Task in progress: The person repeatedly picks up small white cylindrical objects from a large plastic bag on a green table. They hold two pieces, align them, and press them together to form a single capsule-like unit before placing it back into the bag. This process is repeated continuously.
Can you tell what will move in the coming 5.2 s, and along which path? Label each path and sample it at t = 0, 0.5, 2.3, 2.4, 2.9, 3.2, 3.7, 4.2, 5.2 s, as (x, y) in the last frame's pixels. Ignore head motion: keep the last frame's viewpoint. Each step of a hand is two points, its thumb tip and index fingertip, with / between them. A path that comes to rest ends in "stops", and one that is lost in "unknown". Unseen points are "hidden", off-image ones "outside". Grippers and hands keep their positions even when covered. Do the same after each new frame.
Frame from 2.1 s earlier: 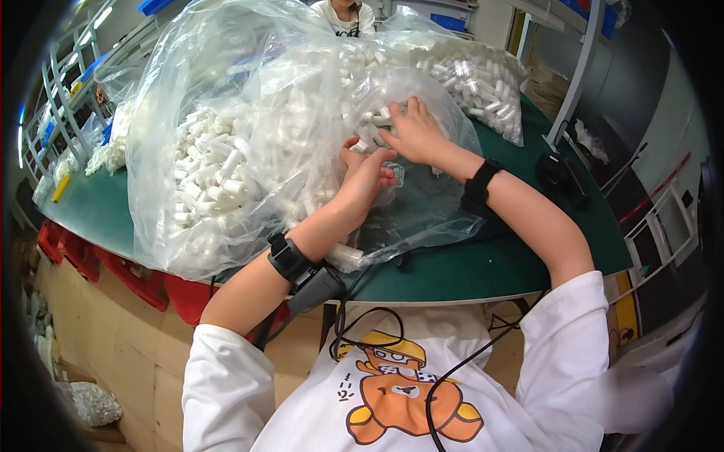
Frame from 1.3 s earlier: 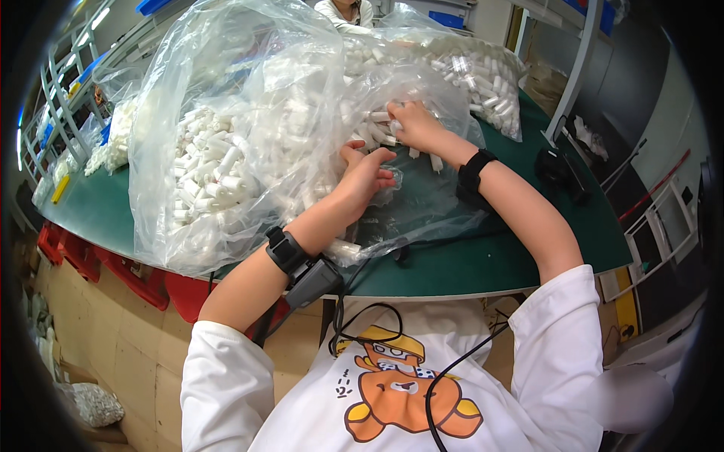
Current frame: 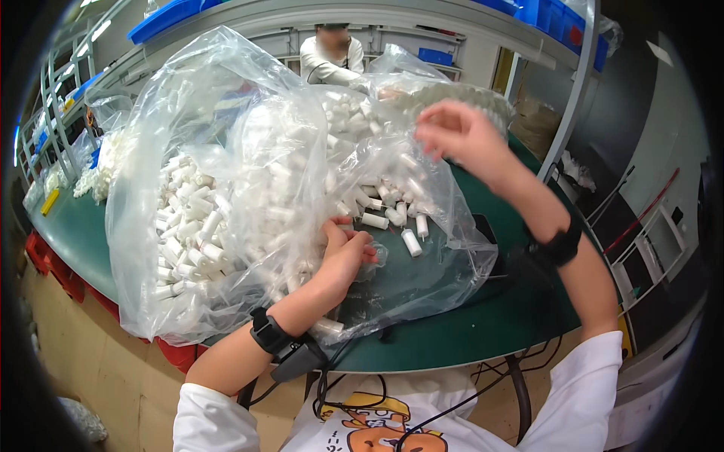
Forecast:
small white cylinder: (412, 242) (412, 242) (412, 242) (412, 242) (412, 240) (412, 234) (390, 212) (401, 216) (416, 230)
left hand: (366, 239)/(349, 223) (373, 255)/(356, 237) (381, 257)/(368, 239) (377, 249)/(367, 234) (379, 237)/(373, 223) (382, 238)/(378, 226) (382, 239)/(382, 232) (370, 216)/(382, 220) (361, 209)/(377, 212)
right hand: (420, 132)/(420, 126) (356, 70)/(363, 72) (349, 76)/(350, 82) (347, 78)/(349, 85) (412, 249)/(409, 224) (414, 242)/(408, 227) (394, 224)/(398, 202) (391, 220)/(398, 205) (411, 213)/(398, 211)

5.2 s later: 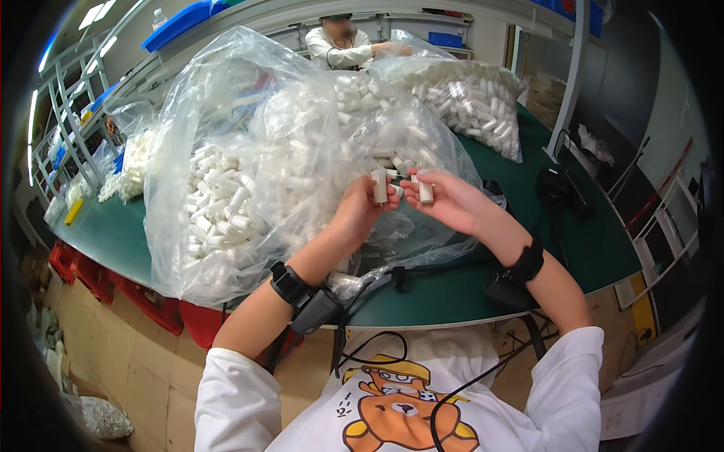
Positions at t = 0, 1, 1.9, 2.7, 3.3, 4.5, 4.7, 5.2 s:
smartphone: (493, 191) (493, 191) (493, 191) (495, 208) (495, 208) hidden hidden hidden
small white cylinder: (425, 191) (428, 194) (413, 202) (407, 196) (408, 199) (415, 186) (406, 183) (392, 182)
small white cylinder: (380, 188) (384, 200) (382, 207) (378, 206) (380, 210) (392, 196) (389, 192) (388, 186)
left hand: (373, 176)/(389, 178) (397, 182)/(394, 194) (395, 186)/(400, 192) (397, 187)/(395, 193) (398, 188)/(395, 195) (395, 178)/(403, 172) (373, 163)/(399, 165) (366, 156)/(391, 150)
right hand: (419, 175)/(408, 176) (420, 173)/(418, 190) (405, 194)/(402, 183) (472, 206)/(504, 199) (474, 207)/(505, 196) (410, 204)/(417, 198) (405, 197)/(412, 193) (394, 183)/(398, 182)

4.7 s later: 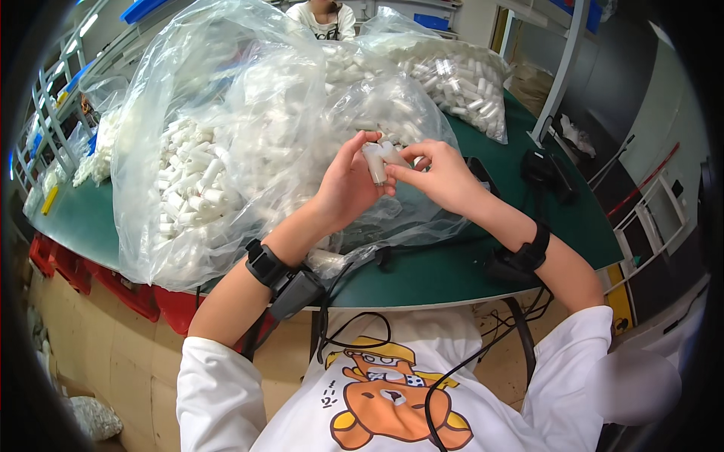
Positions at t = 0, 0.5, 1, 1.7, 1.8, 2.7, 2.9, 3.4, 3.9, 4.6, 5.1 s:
smartphone: hidden hidden hidden hidden hidden (478, 183) (479, 185) (487, 203) (493, 204) stops
small white cylinder: (393, 156) (377, 154) (390, 132) hidden hidden hidden hidden hidden hidden hidden hidden
small white cylinder: (374, 164) (372, 158) (380, 143) hidden hidden hidden hidden hidden hidden hidden hidden
left hand: (359, 133)/(385, 137) (352, 124)/(377, 121) (344, 119)/(373, 117) (369, 193)/(375, 172) (376, 170)/(378, 161) (359, 156)/(355, 154) (360, 158)/(356, 154) (361, 161)/(357, 155) stops
right hand: (391, 170)/(398, 167) (380, 155)/(383, 155) (382, 143)/(392, 133) (186, 152)/(208, 146) (212, 154)/(226, 157) (459, 194)/(493, 169) (461, 196)/(493, 174) (473, 214)/(508, 195) (481, 204)/(516, 205) (509, 203)/(500, 192) (493, 199)/(472, 185)

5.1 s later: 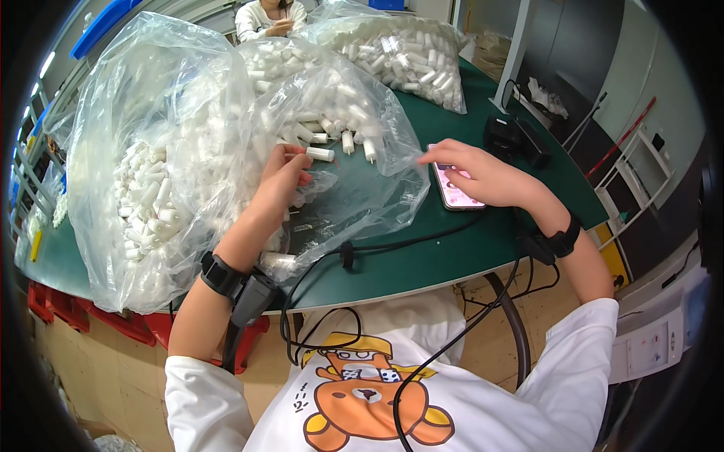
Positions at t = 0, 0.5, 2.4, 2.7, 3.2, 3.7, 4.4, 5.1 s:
small white cylinder: (320, 154) (320, 154) (320, 154) (320, 154) (320, 154) (320, 154) (320, 153) (326, 139)
small white cylinder: hidden hidden hidden hidden hidden (288, 150) (285, 150) (319, 162)
left hand: (309, 158)/(305, 153) (311, 157)/(309, 152) (311, 160)/(310, 155) (311, 159)/(310, 154) (310, 159)/(308, 154) (303, 154)/(292, 146) (300, 153)/(288, 143) (316, 140)/(331, 148)
right hand: (451, 173)/(425, 162) (528, 151)/(517, 150) (429, 165)/(469, 159) (429, 161)/(471, 160) (433, 159)/(469, 159) (396, 127)/(418, 129) (326, 171)/(327, 142) (324, 146)/(329, 137)

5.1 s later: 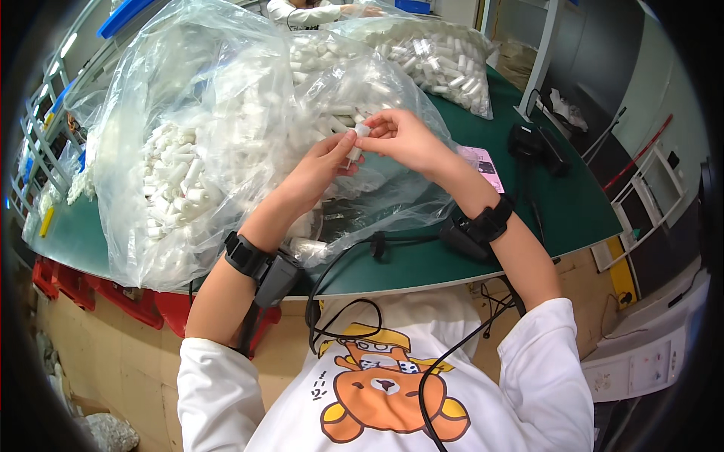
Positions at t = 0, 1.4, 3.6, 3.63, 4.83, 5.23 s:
small white cylinder: (362, 131) (350, 151) hidden hidden hidden hidden
small white cylinder: hidden hidden hidden hidden (358, 143) (333, 143)
left hand: (353, 132)/(365, 141) (343, 134)/(359, 156) (339, 134)/(332, 133) (339, 135)/(331, 133) (350, 138)/(357, 149) (348, 144)/(351, 145)
right hand: (360, 138)/(363, 130) (359, 135)/(368, 158) (202, 166)/(186, 165) (205, 162)/(191, 161) (366, 161)/(373, 142) (411, 123)/(414, 121)

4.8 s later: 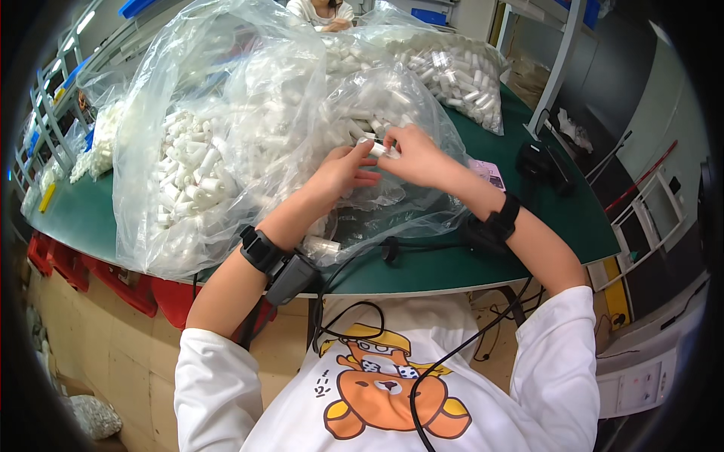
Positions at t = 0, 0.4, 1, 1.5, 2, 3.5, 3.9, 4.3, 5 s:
small white cylinder: (374, 148) (350, 146) (352, 146) (354, 146) (357, 146) (401, 157) (415, 157) (416, 159) (407, 157)
small white cylinder: hidden (362, 165) (363, 168) (364, 170) (366, 168) (363, 149) (364, 159) (360, 155) (366, 149)
left hand: (368, 143)/(373, 154) (366, 148)/(367, 149) (364, 150)/(365, 150) (365, 153)/(366, 153) (370, 149)/(370, 150) (366, 129)/(383, 144) (376, 146)/(369, 163) (372, 142)/(373, 156) (384, 147)/(378, 146)
right hand: (381, 166)/(389, 148) (429, 134)/(432, 132) (467, 180)/(499, 182) (467, 178)/(482, 184) (481, 150)/(506, 149) (414, 130)/(392, 160) (403, 142)/(418, 164) (402, 145)/(415, 164) (408, 133)/(398, 156)

